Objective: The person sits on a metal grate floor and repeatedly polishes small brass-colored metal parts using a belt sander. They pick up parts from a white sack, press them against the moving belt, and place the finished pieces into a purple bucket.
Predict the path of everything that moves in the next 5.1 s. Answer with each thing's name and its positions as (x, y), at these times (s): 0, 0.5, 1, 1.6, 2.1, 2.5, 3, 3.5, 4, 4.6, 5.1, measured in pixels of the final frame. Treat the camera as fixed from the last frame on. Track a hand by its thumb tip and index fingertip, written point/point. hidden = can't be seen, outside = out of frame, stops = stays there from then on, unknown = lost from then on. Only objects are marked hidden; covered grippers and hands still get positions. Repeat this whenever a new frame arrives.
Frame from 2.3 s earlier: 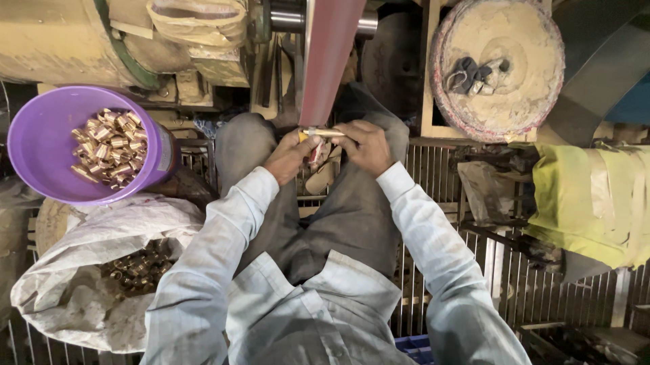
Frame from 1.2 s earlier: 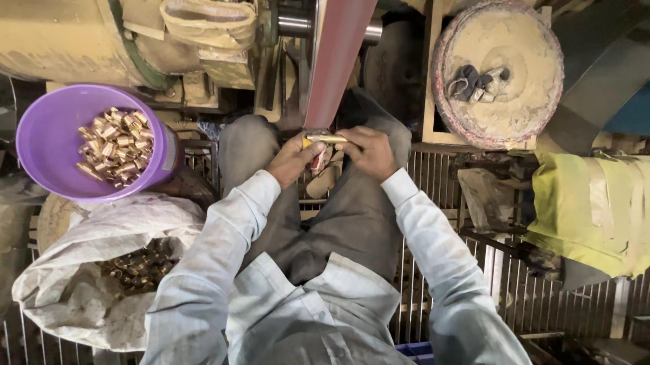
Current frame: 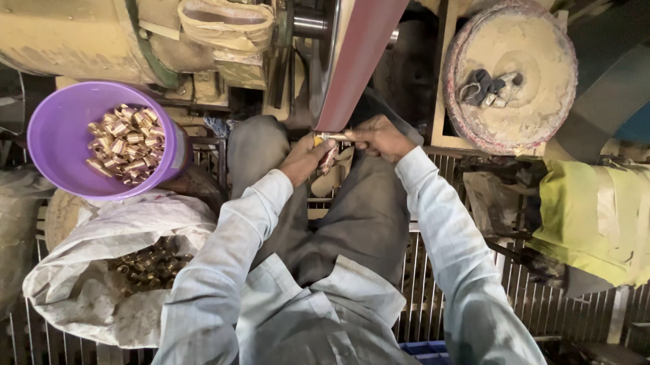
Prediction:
brass holder rod: (340, 136) (356, 171) (346, 142) (345, 141) (341, 139) (343, 149) (359, 205) (348, 150) (342, 139) (345, 140) (347, 167)
yellow tool wrapped in a rag: (323, 146) (324, 172) (327, 151) (326, 148) (326, 148) (326, 157) (330, 198) (326, 157) (325, 147) (324, 148) (321, 176)
small brass sleeve: (326, 135) (333, 168) (330, 140) (328, 138) (328, 137) (330, 146) (339, 202) (332, 148) (327, 137) (328, 138) (327, 165)
left hand: (333, 141)/(336, 151) (335, 178)/(337, 159) (336, 148)/(342, 148) (336, 144)/(341, 146) (334, 143)/(341, 146) (336, 154)/(341, 158) (341, 209)/(345, 182) (338, 155)/(339, 157) (334, 142)/(339, 148) (333, 144)/(338, 146) (333, 175)/(337, 168)
right hand: (351, 135)/(353, 144) (357, 181)/(359, 164) (354, 149)/(355, 137) (350, 145)/(351, 136) (347, 139)/(350, 144) (352, 149)/(353, 156) (363, 214)/(370, 197) (354, 158)/(357, 146) (349, 144)/(349, 138) (348, 145)/(350, 137) (351, 177)/(354, 162)

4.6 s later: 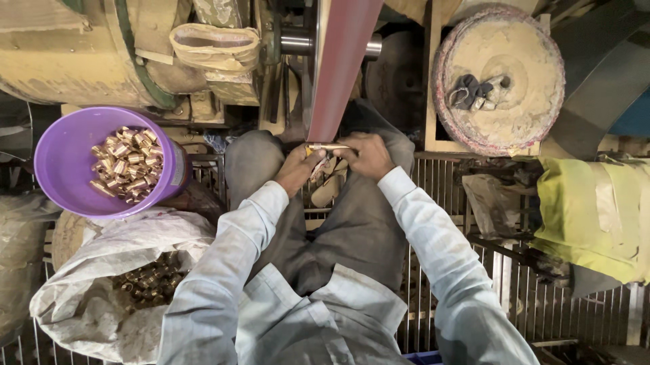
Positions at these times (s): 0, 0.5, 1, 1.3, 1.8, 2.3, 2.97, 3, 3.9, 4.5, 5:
brass holder rod: (334, 147) (335, 172) (349, 207) (346, 186) (332, 144) (332, 143) (330, 143) (329, 143) (328, 145) (335, 145) (328, 144)
yellow tool wrapped in a rag: (315, 156) (311, 181) (312, 197) (315, 190) (314, 154) stops
small brass sleeve: (317, 146) (316, 171) (331, 207) (324, 184) (317, 144) stops
left hand: (323, 151)/(328, 153) (322, 180)/(326, 173) (324, 213)/(322, 183) (324, 192)/(328, 175) (322, 150)/(329, 149) (322, 147)/(327, 148) (322, 147)/(327, 150) (322, 148)/(327, 150) (322, 149)/(328, 148) (324, 150)/(329, 151) (321, 151)/(325, 147)
right hand: (337, 152)/(338, 143) (339, 181)/(341, 166) (353, 215)/(359, 199) (345, 195)/(347, 180) (341, 149)/(341, 137) (335, 146)/(338, 138) (333, 137)/(340, 151) (333, 136)/(341, 151) (334, 150)/(335, 139) (334, 138)/(339, 152) (335, 148)/(334, 136)

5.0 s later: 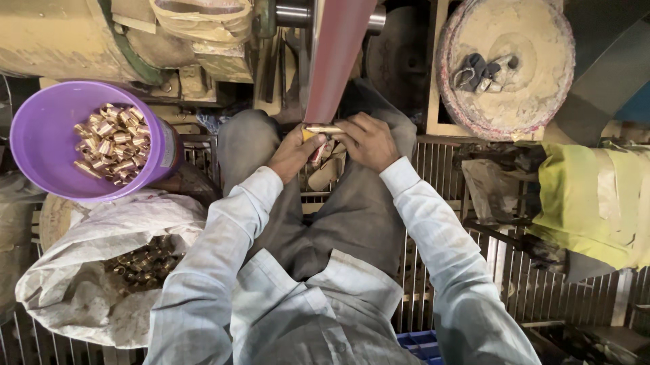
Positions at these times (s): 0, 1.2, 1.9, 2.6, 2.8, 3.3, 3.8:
brass holder rod: (330, 130) (320, 230) (319, 207) (328, 127) (328, 125) (325, 126) (307, 194)
yellow tool wrapped in a rag: (312, 141) (293, 219) (301, 212) (310, 136) (310, 135) (310, 137) (291, 195)
small brass sleeve: (315, 129) (300, 222) (303, 206) (312, 125) (311, 124) (313, 126) (294, 188)
left hand: (323, 137)/(327, 132) (305, 237)/(309, 206) (300, 218)/(304, 192) (316, 131)/(326, 133) (318, 130)/(328, 131) (317, 130)/(324, 131) (299, 196)/(306, 181)
right hand: (338, 135)/(337, 121) (319, 242)/(327, 224) (326, 218)/(327, 202) (332, 132)/(335, 121) (331, 131)/(333, 120) (331, 120)/(334, 130) (321, 193)/(331, 214)

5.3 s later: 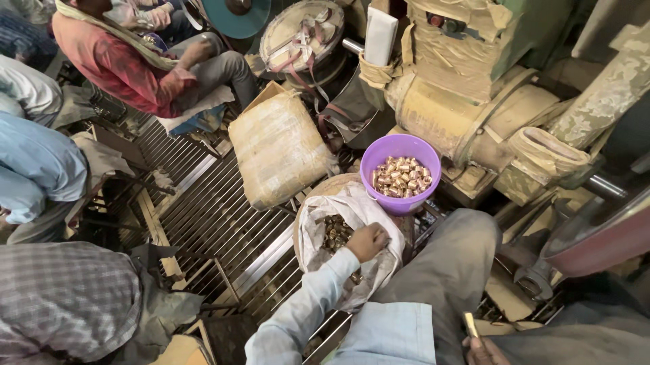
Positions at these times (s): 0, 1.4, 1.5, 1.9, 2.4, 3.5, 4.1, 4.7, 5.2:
brass holder rod: (471, 326) (478, 314) (478, 315) (478, 319) (478, 327) (498, 340) (487, 341) (500, 352) (513, 359)
yellow tool wrapped in a rag: (377, 235) hidden hidden hidden hidden (433, 299) (418, 290) (468, 325) (475, 316)
small brass sleeve: hidden hidden hidden hidden hidden (473, 330) (473, 336) (483, 333) (492, 326)
left hand: (388, 234)/(386, 234) (361, 238)/(359, 237) (362, 240)/(359, 237) (359, 246)/(358, 244) (358, 249)/(358, 250) (437, 299)/(438, 294) (420, 299)/(418, 282) (481, 350)/(489, 327) (480, 320)/(489, 320)
right hand: (469, 329)/(462, 336) (465, 314)/(463, 311) (466, 314)/(464, 311) (465, 318)/(462, 314) (466, 327)/(465, 326) (472, 340)/(475, 325) (474, 343)/(482, 327) (488, 356)/(507, 345) (505, 361)/(524, 355)

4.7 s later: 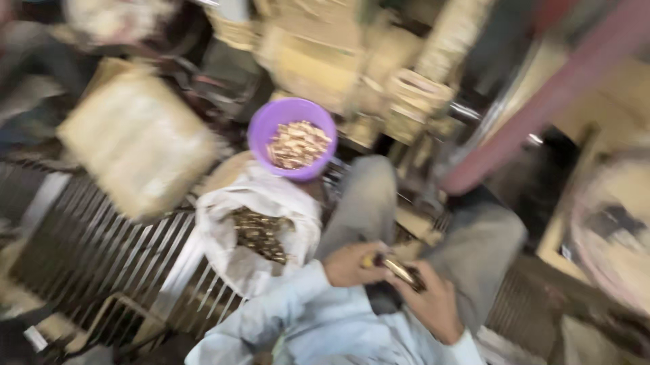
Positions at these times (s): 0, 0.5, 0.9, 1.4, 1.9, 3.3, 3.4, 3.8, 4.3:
brass holder rod: (402, 272) (411, 274) (407, 270) (407, 269) (404, 269) (413, 267) (414, 267) (432, 276) (456, 254)
yellow tool wrapped in a rag: (375, 260) (377, 250) (377, 254) (382, 251) (387, 257) (389, 255) (390, 256) (406, 246) (425, 246)
small brass sleeve: (387, 262) (391, 253) (394, 256) (396, 257) (399, 264) (400, 254) (400, 253) (421, 262) (436, 243)
left hand: (388, 277)/(390, 255) (382, 252)/(388, 249) (386, 259)/(393, 254) (387, 247)/(396, 250) (400, 250)/(395, 262) (396, 235)/(397, 257) (395, 230)/(400, 255) (402, 243)/(415, 240) (429, 249)/(440, 239)
right hand: (394, 279)/(406, 264) (406, 277)/(418, 267) (403, 275)/(415, 265) (402, 276)/(413, 263) (399, 276)/(402, 263) (404, 268)/(404, 256) (410, 268)/(407, 258) (444, 287)/(428, 282) (453, 259)/(459, 247)

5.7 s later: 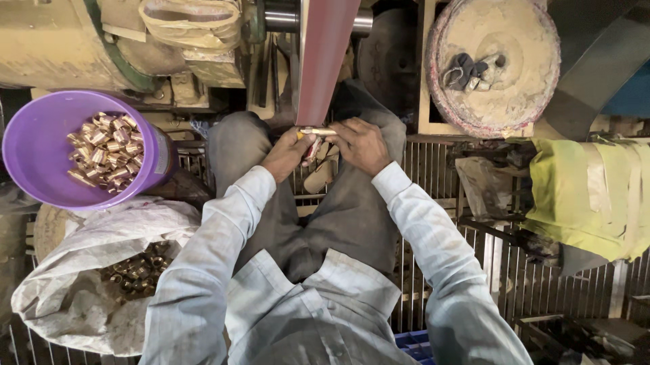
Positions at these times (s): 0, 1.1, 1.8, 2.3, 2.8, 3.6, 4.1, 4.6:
brass holder rod: (324, 132) (324, 136) (340, 217) (330, 181) (325, 131) (319, 130) (327, 175) (334, 185)
yellow tool wrapped in a rag: (307, 141) (308, 145) (316, 212) (308, 187) (306, 141) (306, 141) (305, 184) (310, 189)
small brass sleeve: (309, 131) (309, 134) (322, 214) (314, 179) (310, 131) (308, 129) (309, 176) (316, 185)
left hand: (313, 135)/(320, 140) (316, 138)/(321, 146) (324, 226)/(328, 199) (319, 189)/(323, 173) (317, 136)/(321, 145) (314, 132)/(319, 138) (311, 185)/(314, 165) (317, 203)/(319, 173)
right hand: (329, 136)/(330, 125) (329, 138)/(327, 132) (348, 227)/(349, 208) (338, 190)/(338, 172) (331, 137)/(333, 126) (327, 133)/(327, 130) (338, 186)/(339, 169) (344, 192)/(345, 176)

